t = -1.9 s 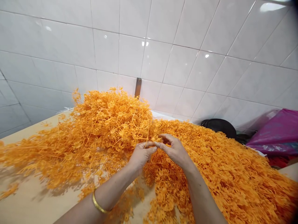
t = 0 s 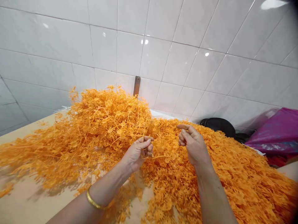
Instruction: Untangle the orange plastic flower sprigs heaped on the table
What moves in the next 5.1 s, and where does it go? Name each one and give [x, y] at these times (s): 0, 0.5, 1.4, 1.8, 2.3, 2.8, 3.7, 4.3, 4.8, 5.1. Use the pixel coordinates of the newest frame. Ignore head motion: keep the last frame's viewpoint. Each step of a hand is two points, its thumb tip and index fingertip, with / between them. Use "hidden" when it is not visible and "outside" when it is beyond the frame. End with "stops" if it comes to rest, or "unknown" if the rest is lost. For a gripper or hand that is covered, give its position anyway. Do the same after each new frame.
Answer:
left hand: [151, 141]/[152, 140] [150, 139]/[145, 145] [152, 140]/[149, 147] [157, 148]/[155, 155] [149, 139]/[149, 146] [150, 138]/[151, 140] [154, 143]/[147, 152] [160, 147]/[157, 155] [151, 141]/[151, 148] [150, 139]/[150, 145]
right hand: [182, 130]/[178, 128] [155, 141]/[154, 140] [154, 143]/[157, 145] [190, 127]/[192, 133] [153, 143]/[154, 149] [156, 135]/[160, 146] [168, 134]/[165, 141] [157, 139]/[162, 147] [182, 131]/[182, 131] [157, 141]/[158, 140]

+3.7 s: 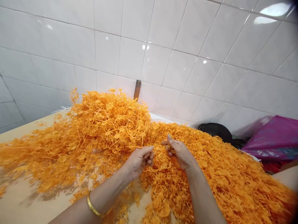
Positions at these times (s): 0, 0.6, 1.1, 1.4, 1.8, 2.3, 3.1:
sparse orange plastic flower sprig: [151, 153] [149, 151] [148, 151] [149, 152] [150, 152] [147, 151] [155, 161]
left hand: [153, 147]/[146, 156] [159, 151]/[156, 160] [150, 145]/[151, 151] [150, 143]/[149, 149] [152, 145]/[148, 152] [153, 146]/[152, 154] [168, 166]/[161, 174]
right hand: [167, 138]/[164, 145] [157, 143]/[161, 151] [181, 136]/[181, 135] [157, 145]/[157, 144] [162, 138]/[160, 145] [181, 135]/[180, 136] [180, 137]/[180, 136]

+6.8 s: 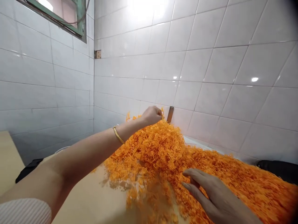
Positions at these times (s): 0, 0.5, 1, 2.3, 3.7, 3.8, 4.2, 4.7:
bushy orange plastic flower sprig: [162, 118] [172, 148] [173, 148] outside outside outside outside outside
left hand: [160, 118]/[161, 122] [169, 147]/[168, 147] [152, 142]/[156, 141] unknown

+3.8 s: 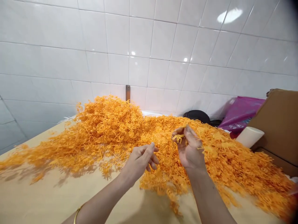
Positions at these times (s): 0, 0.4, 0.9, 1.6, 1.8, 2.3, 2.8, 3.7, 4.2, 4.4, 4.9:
bushy orange plastic flower sprig: [196, 144] [130, 179] [115, 186] [136, 183] [137, 184] [136, 182] [140, 169] [143, 161] [142, 162] [143, 163] [145, 166]
left hand: [153, 145]/[159, 155] [130, 139]/[133, 137] [112, 131]/[119, 132] [140, 149]/[146, 145] [142, 152]/[148, 150] [139, 144]/[146, 150] [147, 133]/[144, 133] [148, 127]/[146, 128] [152, 129]/[148, 134] [150, 129]/[149, 133] [151, 129]/[151, 133]
right hand: [184, 128]/[180, 132] [150, 197]/[133, 187] [152, 163]/[146, 154] [151, 147]/[148, 144] [148, 137]/[146, 136] [145, 140]/[147, 145] [148, 124]/[147, 124] [150, 121]/[149, 126] [171, 119]/[168, 123] [169, 120]/[168, 120] [158, 120]/[159, 127]

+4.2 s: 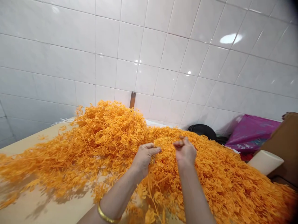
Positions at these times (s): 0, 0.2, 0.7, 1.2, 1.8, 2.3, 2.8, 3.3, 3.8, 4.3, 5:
bushy orange plastic flower sprig: [150, 193] [150, 193] [152, 197] [151, 200] [153, 201] [152, 200] [152, 203] [155, 197] [151, 193] [158, 189] [162, 189]
left hand: [163, 148]/[157, 152] [159, 147]/[157, 150] [161, 147]/[160, 150] [158, 151]/[156, 153] [163, 150]/[160, 153] [163, 152]/[162, 157] [164, 156]/[163, 159] [156, 148]/[155, 148] [156, 147]/[154, 148] [146, 143]/[144, 144] [150, 143]/[146, 145]
right hand: [183, 135]/[179, 140] [180, 136]/[179, 136] [169, 136]/[169, 144] [166, 142]/[167, 137] [161, 137]/[165, 148] [180, 138]/[179, 139] [159, 140]/[160, 147] [169, 137]/[169, 141] [161, 140]/[164, 146] [158, 141]/[156, 142] [155, 141]/[157, 148]

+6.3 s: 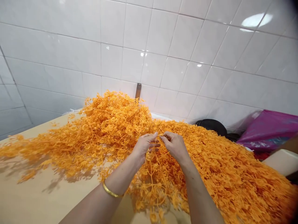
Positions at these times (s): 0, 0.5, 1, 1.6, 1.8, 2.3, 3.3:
bushy orange plastic flower sprig: [153, 182] [156, 184] [159, 186] [152, 173] [151, 172] [160, 156] [158, 158]
left hand: [159, 133]/[156, 137] [164, 139]/[163, 142] [173, 142]/[171, 143] [150, 129]/[151, 129] [148, 127]/[149, 127] [151, 120]/[150, 124] [158, 137]/[154, 139]
right hand: [162, 136]/[163, 142] [168, 131]/[170, 139] [181, 130]/[180, 135] [159, 142]/[160, 149] [150, 150]/[154, 154] [164, 134]/[169, 140] [164, 134]/[169, 142]

